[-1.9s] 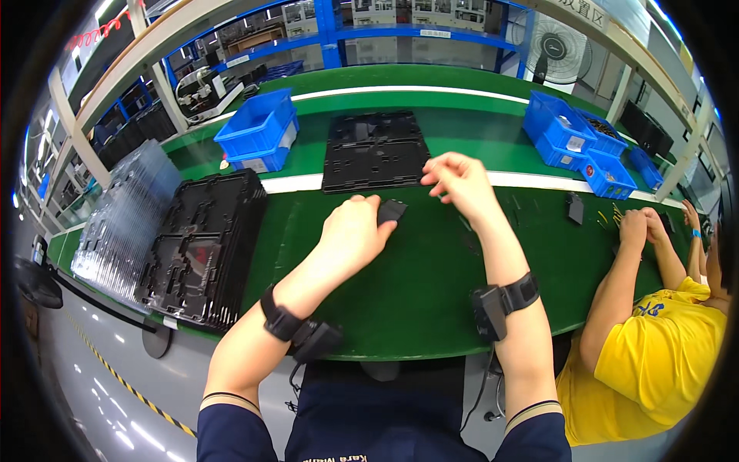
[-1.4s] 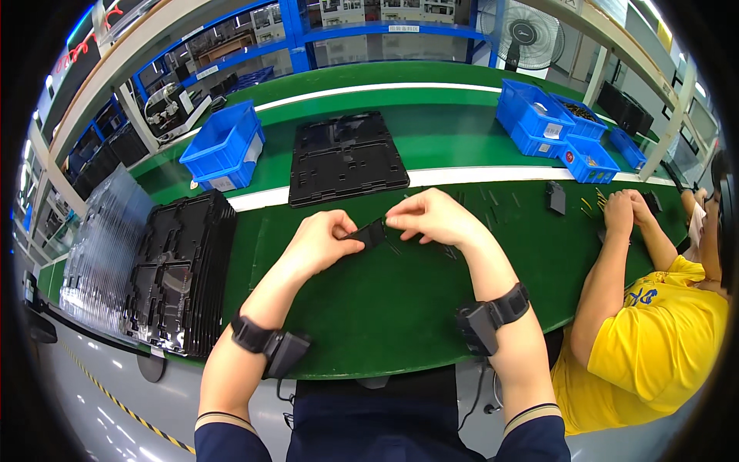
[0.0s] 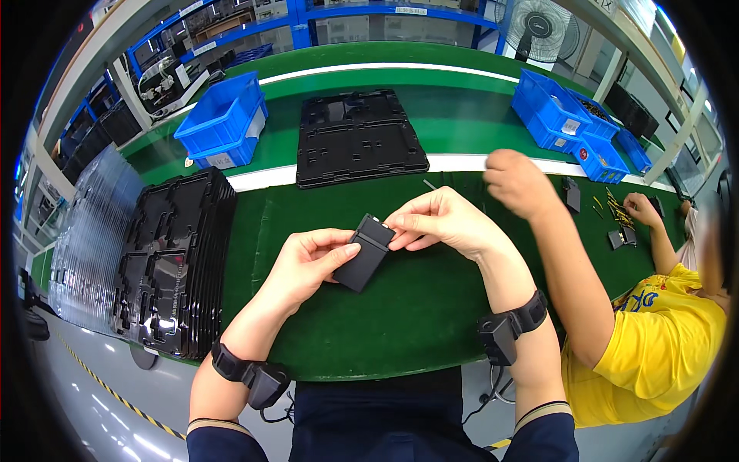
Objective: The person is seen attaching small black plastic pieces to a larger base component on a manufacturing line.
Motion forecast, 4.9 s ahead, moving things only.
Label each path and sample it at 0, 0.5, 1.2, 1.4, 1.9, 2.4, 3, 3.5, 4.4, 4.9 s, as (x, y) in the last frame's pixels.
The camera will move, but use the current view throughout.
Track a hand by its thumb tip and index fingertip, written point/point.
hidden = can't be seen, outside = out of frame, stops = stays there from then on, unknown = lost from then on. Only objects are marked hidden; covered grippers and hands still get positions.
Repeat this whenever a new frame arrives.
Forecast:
black rectangular plastic housing: (363, 253) (361, 254) (344, 238) (353, 238) (359, 244) (358, 244) (360, 251) (355, 250) (347, 249) (355, 237)
small black plastic strip: hidden hidden hidden (406, 200) (386, 204) (374, 213) hidden hidden hidden hidden
left hand: (357, 247)/(361, 239) (361, 253)/(364, 239) (345, 238)/(344, 224) (349, 238)/(349, 224) (355, 246)/(358, 228) (354, 247)/(356, 228) (360, 249)/(364, 233) (352, 249)/(355, 230) (349, 246)/(351, 231) (359, 260)/(357, 209)
right hand: (394, 218)/(387, 227) (392, 226)/(387, 230) (424, 237)/(422, 234) (417, 210)/(411, 200) (392, 218)/(391, 209) (382, 218)/(382, 210) (378, 216)/(382, 222) (380, 204)/(374, 224) (376, 228)/(372, 226) (378, 227)/(380, 202)

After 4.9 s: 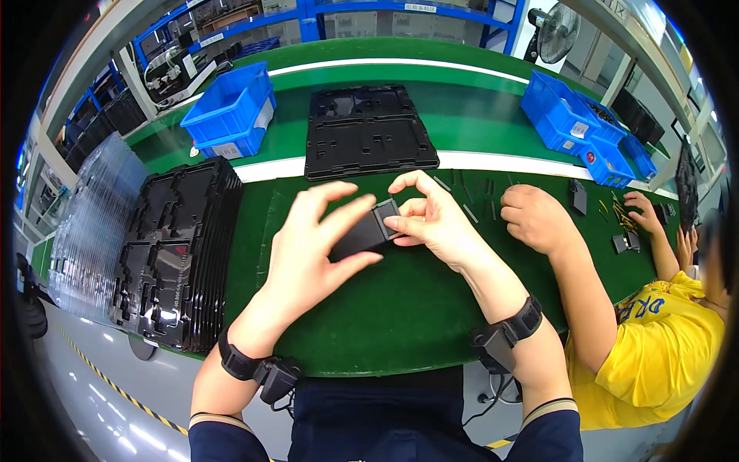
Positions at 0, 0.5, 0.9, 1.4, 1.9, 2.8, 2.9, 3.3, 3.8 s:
black rectangular plastic housing: (365, 231) (368, 231) (372, 255) (374, 250) (360, 222) (156, 207) stops
left hand: (368, 255)/(368, 203) (363, 255)/(370, 213) (357, 240)/(359, 237) (368, 258)/(371, 244) (354, 228)/(354, 217) (153, 195)/(143, 183) (151, 183)/(142, 169) (141, 159)/(147, 161) unknown
right hand: (388, 222)/(390, 196) (387, 222)/(389, 202) (383, 253)/(387, 237) (386, 243)/(383, 220) (374, 207)/(378, 224) (365, 244)/(365, 230) (366, 246)/(366, 232) (359, 251)/(356, 238) (369, 227)/(371, 218)

